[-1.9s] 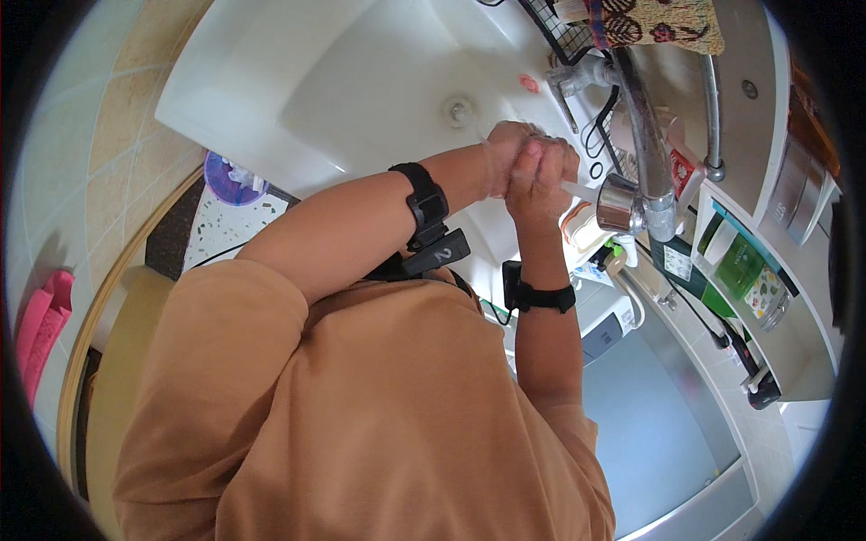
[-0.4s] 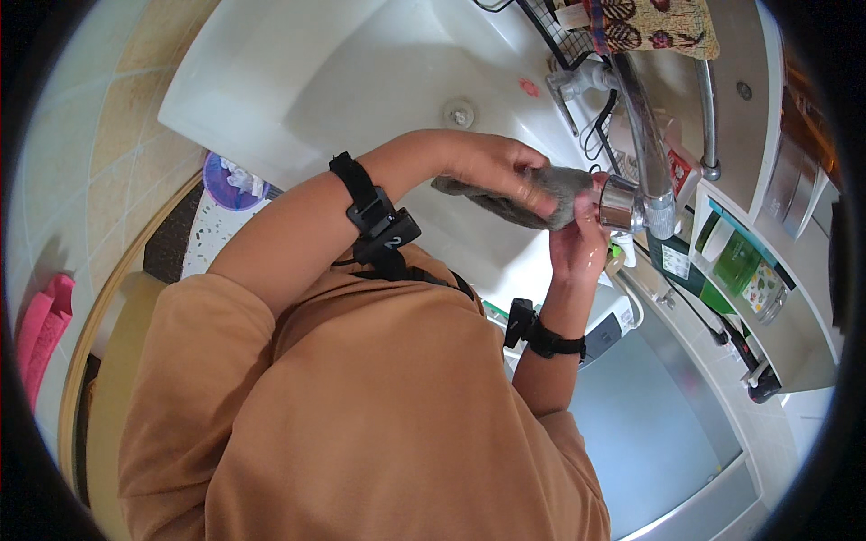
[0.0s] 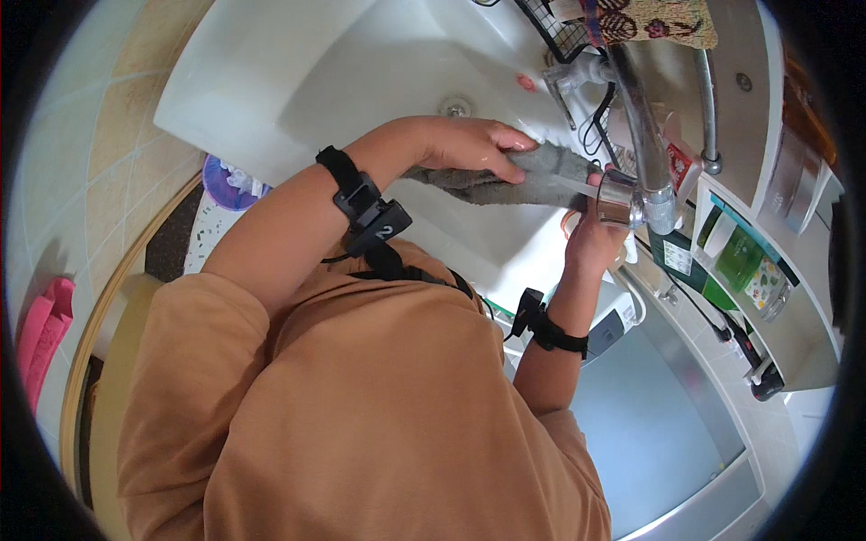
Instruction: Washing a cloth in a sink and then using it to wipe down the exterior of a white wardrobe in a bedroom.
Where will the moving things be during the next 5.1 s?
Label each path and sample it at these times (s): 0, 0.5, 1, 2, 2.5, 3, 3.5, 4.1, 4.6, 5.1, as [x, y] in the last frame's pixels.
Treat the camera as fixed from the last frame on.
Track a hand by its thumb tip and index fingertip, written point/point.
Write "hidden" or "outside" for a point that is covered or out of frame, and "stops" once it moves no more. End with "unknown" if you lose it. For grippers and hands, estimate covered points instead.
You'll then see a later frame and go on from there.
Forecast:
gray cloth: [521, 181] [521, 171] [516, 174] [523, 175] [530, 171] [513, 161] [518, 143] [524, 168] [525, 153] [517, 136]
left hand: [523, 186]/[532, 173] [541, 177]/[549, 133] [506, 113]/[494, 120] [510, 108]/[507, 115] [516, 107]/[524, 121] [510, 114]/[520, 131] [489, 95]/[495, 111] [533, 131]/[538, 163] [536, 115]/[553, 131] [522, 136]/[534, 154]
right hand: [595, 185]/[613, 171] [564, 190]/[557, 173] [567, 166]/[549, 154] [573, 167]/[572, 160] [589, 167]/[577, 152] [549, 164]/[563, 173] [562, 174]/[588, 147] [587, 171]/[610, 145] [516, 147]/[531, 123] [509, 145]/[509, 139]

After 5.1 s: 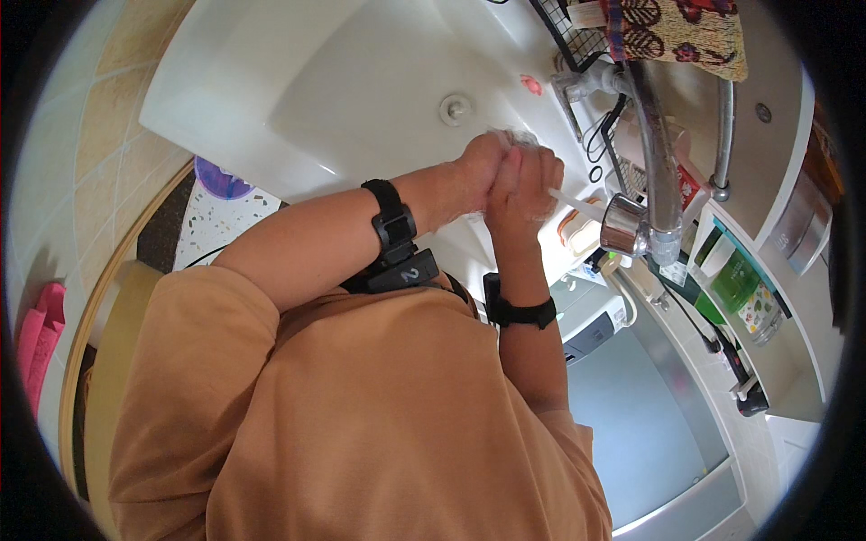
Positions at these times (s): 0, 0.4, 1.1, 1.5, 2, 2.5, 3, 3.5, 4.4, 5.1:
gray cloth: [520, 141] hidden hidden hidden hidden [529, 168] [522, 171] [509, 155] [499, 180] [519, 159]
left hand: [525, 139]/[536, 160] [507, 130]/[524, 142] [510, 131]/[528, 140] [509, 132]/[530, 144] [525, 133]/[547, 149] [539, 130]/[558, 144] [543, 138]/[549, 141] [529, 120]/[539, 133] [515, 129]/[527, 152] [534, 124]/[543, 143]
right hand: [511, 151]/[511, 143] [501, 130]/[505, 140] [504, 141]/[508, 134] [507, 137]/[506, 140] [516, 146]/[515, 144] [551, 160]/[555, 144] [565, 175]/[573, 157] [543, 185]/[555, 166] [504, 123]/[513, 126] [519, 159]/[543, 133]

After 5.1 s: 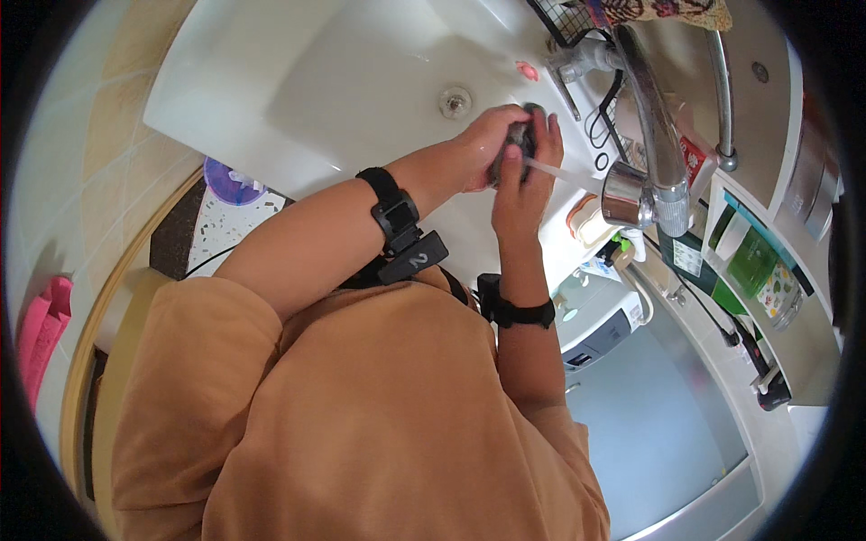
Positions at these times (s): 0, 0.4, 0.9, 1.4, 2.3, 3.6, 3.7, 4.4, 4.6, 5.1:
gray cloth: [517, 146] [508, 120] [510, 138] [511, 157] [526, 175] [504, 152] [505, 150] [502, 135] [491, 118] [496, 122]
left hand: [530, 111]/[542, 130] [515, 118]/[538, 127] [507, 118]/[528, 124] [519, 112]/[534, 129] [521, 160]/[514, 146] [485, 92]/[485, 99] [491, 93]/[489, 103] [502, 94]/[529, 112] [498, 104]/[522, 118] [488, 104]/[511, 115]
right hand: [516, 145]/[539, 117] [506, 129]/[509, 122] [505, 107]/[505, 126] [520, 135]/[519, 139] [579, 182]/[559, 180] [559, 166]/[551, 164] [566, 164]/[556, 163] [493, 133]/[511, 112] [494, 128]/[501, 123] [483, 106]/[489, 120]

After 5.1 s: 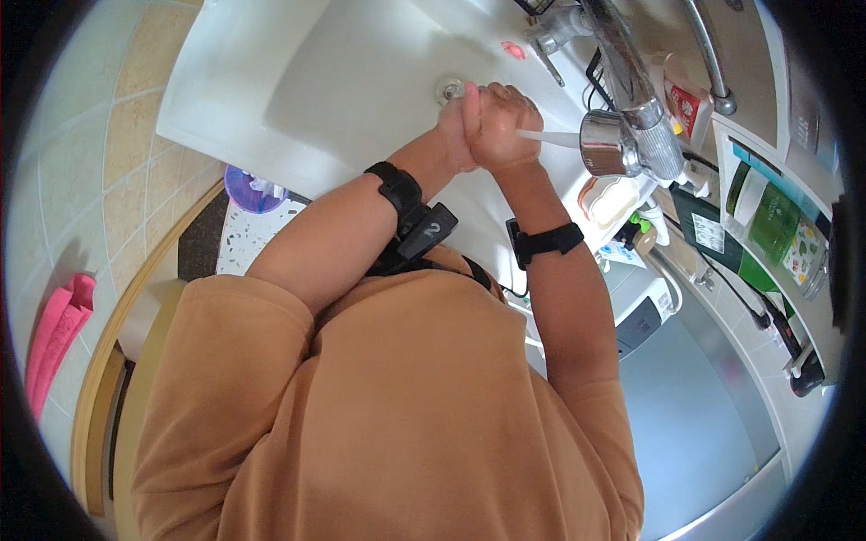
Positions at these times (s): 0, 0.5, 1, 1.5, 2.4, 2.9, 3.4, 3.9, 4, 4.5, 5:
gray cloth: [488, 105] [493, 108] [498, 112] [497, 114] hidden hidden [467, 180] [501, 173] [507, 191] [368, 324] [233, 386]
left hand: [481, 90]/[504, 96] [494, 81]/[519, 95] [492, 69]/[514, 82] [499, 68]/[528, 87] [479, 107]/[500, 115] [481, 123]/[503, 132] [481, 143]/[494, 165] [425, 118]/[443, 73] [465, 125]/[467, 105] [351, 324]/[367, 282] [226, 397]/[228, 366]
right hand: [470, 89]/[481, 103] [484, 90]/[491, 103] [535, 75]/[526, 65] [493, 102]/[501, 75] [462, 108]/[469, 123] [468, 114]/[470, 132] [506, 151]/[485, 162] [531, 145]/[510, 148] [538, 163]/[517, 164] [366, 327]/[353, 288] [231, 388]/[218, 380]

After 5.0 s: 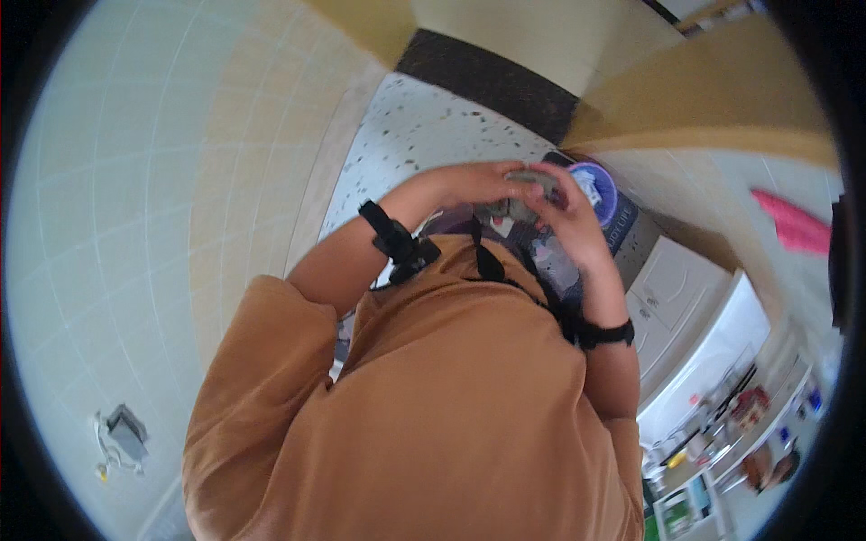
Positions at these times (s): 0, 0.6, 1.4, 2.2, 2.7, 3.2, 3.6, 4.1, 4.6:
gray cloth: [522, 193] outside hidden hidden hidden outside [137, 14] [135, 85] [121, 130]
left hand: [542, 193]/[539, 188] outside unknown
right hand: [531, 197]/[534, 166] outside unknown

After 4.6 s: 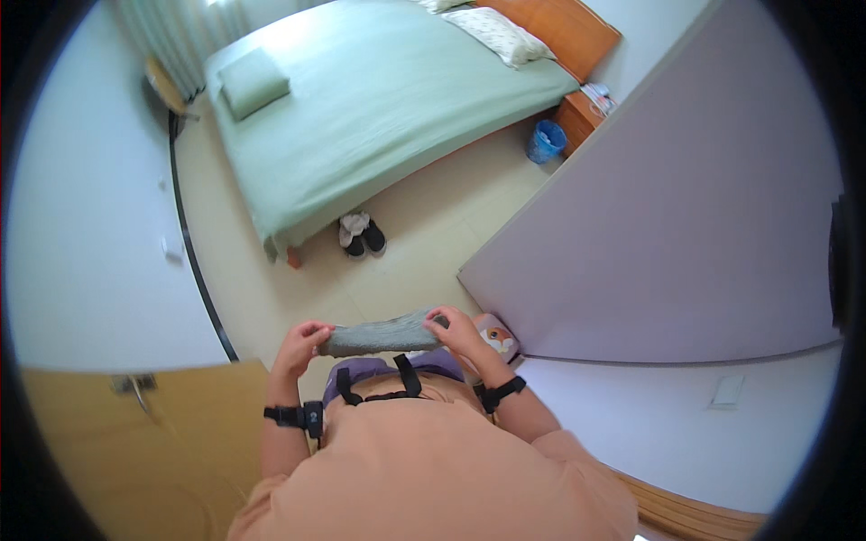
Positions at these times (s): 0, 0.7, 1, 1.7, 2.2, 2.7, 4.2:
gray cloth: [383, 334] [405, 173] [440, 124] [551, 77] [602, 86] [611, 85] [681, 137]
left hand: [328, 333]/[331, 328] [351, 152]/[359, 140] [405, 96]/[411, 89] [518, 47]/[522, 45] [601, 80]/[605, 89] [604, 79]/[617, 92] [555, 148]/[552, 151]
right hand: [430, 318]/[433, 310] [454, 201]/[459, 190] [492, 149]/[497, 145] [589, 113]/[593, 115] [612, 91]/[614, 97] [591, 79]/[610, 80] [655, 120]/[675, 162]

